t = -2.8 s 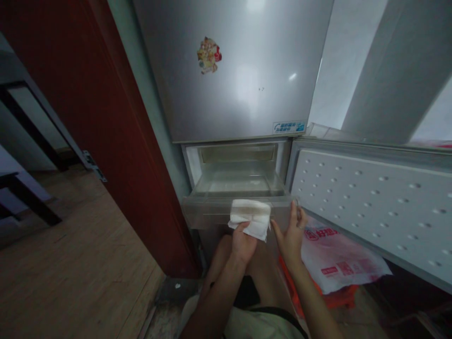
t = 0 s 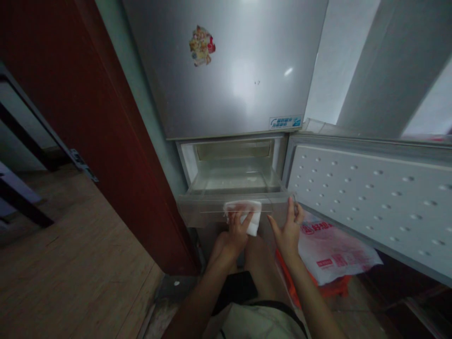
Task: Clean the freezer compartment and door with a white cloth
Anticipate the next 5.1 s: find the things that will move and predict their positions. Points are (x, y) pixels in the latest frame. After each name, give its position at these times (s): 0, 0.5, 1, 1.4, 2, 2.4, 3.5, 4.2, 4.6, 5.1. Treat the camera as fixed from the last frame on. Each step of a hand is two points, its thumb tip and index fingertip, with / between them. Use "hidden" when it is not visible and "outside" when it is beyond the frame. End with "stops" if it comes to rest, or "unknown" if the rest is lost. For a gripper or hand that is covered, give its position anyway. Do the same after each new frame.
white cloth: (243, 216) (227, 214) (232, 214) (252, 215) (250, 229) (254, 219) (258, 228) (257, 225) stops
left hand: (245, 224)/(252, 213) (227, 220)/(234, 212) (234, 223)/(242, 208) (255, 223)/(263, 211) (250, 235)/(259, 223) (256, 227)/(264, 215) (261, 237)/(266, 222) (261, 232)/(266, 217) stops
right hand: (271, 215)/(291, 198) (271, 215)/(291, 198) (270, 215)/(291, 198) (272, 217)/(291, 198) (273, 219)/(291, 199) (281, 217)/(290, 199) (276, 218)/(290, 200) (270, 214)/(290, 199) stops

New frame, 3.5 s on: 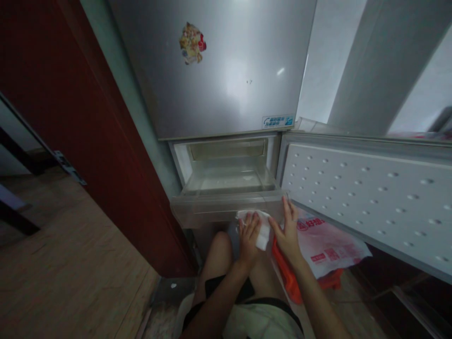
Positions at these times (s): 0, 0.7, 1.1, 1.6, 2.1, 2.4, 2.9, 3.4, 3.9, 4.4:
white cloth: (254, 227) (252, 223) (252, 221) (251, 221) (250, 229) (243, 235) (244, 224) (217, 217) (213, 226) (213, 220)
left hand: (256, 235)/(261, 220) (256, 230)/(261, 216) (256, 229)/(259, 213) (254, 229)/(258, 215) (252, 238)/(257, 222) (243, 246)/(247, 225) (245, 231)/(255, 222) (218, 223)/(225, 213) (215, 233)/(221, 220) (216, 226)/(221, 214)
right hand: (270, 216)/(283, 198) (265, 213)/(284, 196) (263, 210)/(284, 196) (263, 211)/(284, 197) (261, 215)/(283, 198) (263, 219)/(284, 200) (276, 220)/(287, 203) stops

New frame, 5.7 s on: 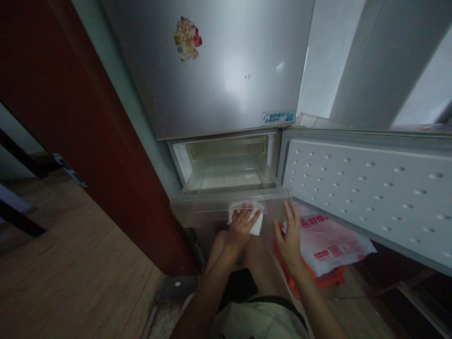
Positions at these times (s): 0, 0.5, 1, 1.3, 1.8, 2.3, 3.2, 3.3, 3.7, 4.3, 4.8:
white cloth: (246, 217) (213, 211) (235, 207) (246, 212) (218, 211) (233, 216) (190, 231) (189, 227) (198, 216) (203, 199) (204, 185)
clear plastic freezer drawer: (228, 189) (227, 187) (229, 187) (228, 188) (228, 187) (228, 188) (229, 191) (228, 191) (228, 189) (230, 182) (230, 177)
left hand: (248, 221)/(259, 211) (216, 218)/(215, 202) (241, 215)/(244, 199) (250, 217)/(259, 207) (220, 218)/(226, 208) (234, 222)/(241, 210) (184, 237)/(187, 228) (183, 236)/(187, 226) (189, 226)/(194, 214) (197, 203)/(199, 199) (200, 183)/(202, 182)
right hand: (276, 219)/(286, 202) (271, 220)/(285, 203) (259, 211)/(287, 197) (263, 211)/(286, 197) (262, 211)/(286, 197) (263, 212)/(286, 197) (267, 227)/(270, 216) (266, 226)/(267, 216) (263, 221)/(264, 211) (262, 204)/(261, 194) (258, 186)/(255, 180)

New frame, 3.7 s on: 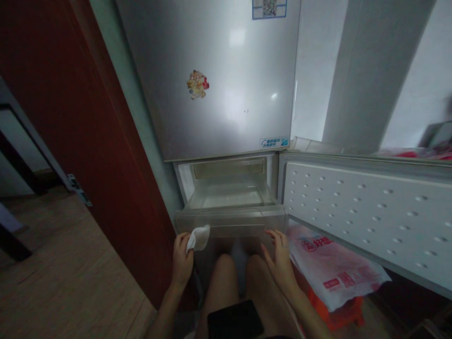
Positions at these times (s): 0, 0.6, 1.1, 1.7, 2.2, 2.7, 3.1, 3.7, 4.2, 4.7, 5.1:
white cloth: (198, 238) (204, 220) (205, 205) (209, 197) (209, 196) (236, 209) (255, 217) (274, 227) (290, 166) (287, 195) (287, 180)
clear plastic freezer drawer: (230, 209) (231, 202) (230, 197) (231, 188) (230, 185) stops
left hand: (189, 250)/(194, 236) (198, 224)/(200, 219) (201, 203)/(203, 202) (205, 193)/(206, 193) (207, 193)/(207, 193) (235, 203)/(233, 200) (254, 221)/(255, 224) (271, 221)/(275, 222) (284, 152)/(291, 149) (292, 156)/(300, 152) (297, 155)/(301, 153)
right hand: (265, 244)/(265, 233) (263, 225)/(262, 215) (258, 207)/(255, 200) (255, 195)/(253, 190) (253, 194)/(252, 189) (252, 208)/(247, 196) (268, 218)/(258, 208) (281, 227)/(278, 225) (284, 174)/(282, 171) (282, 205)/(281, 202) (283, 189)/(280, 186)

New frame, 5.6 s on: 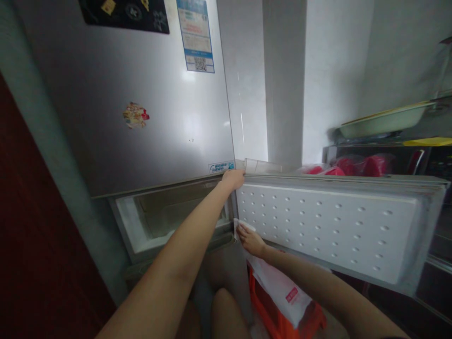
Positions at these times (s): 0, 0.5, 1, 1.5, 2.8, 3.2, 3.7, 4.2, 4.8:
white cloth: (244, 231) (237, 196) (255, 191) (379, 202) (253, 231) (250, 191) (257, 234) (282, 241) (246, 235)
right hand: (241, 243)/(240, 240) (235, 198)/(232, 195) (257, 200)/(248, 190) (371, 217)/(360, 193) (250, 240)/(244, 236) (247, 200)/(239, 196) (255, 245)/(247, 239) (288, 256)/(268, 248) (246, 243)/(237, 238)

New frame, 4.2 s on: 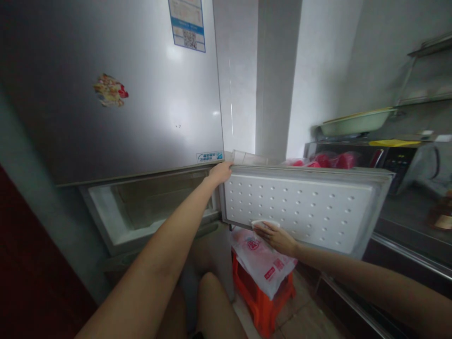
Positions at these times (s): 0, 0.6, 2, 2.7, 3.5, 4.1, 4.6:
white cloth: (265, 228) (231, 223) (231, 188) (237, 207) (247, 229) (244, 195) (254, 221)
right hand: (269, 240)/(252, 234) (231, 231)/(223, 226) (229, 194)/(222, 189) (236, 215)/(229, 209) (244, 235)/(239, 230) (243, 203)/(234, 193) (254, 229)/(247, 223)

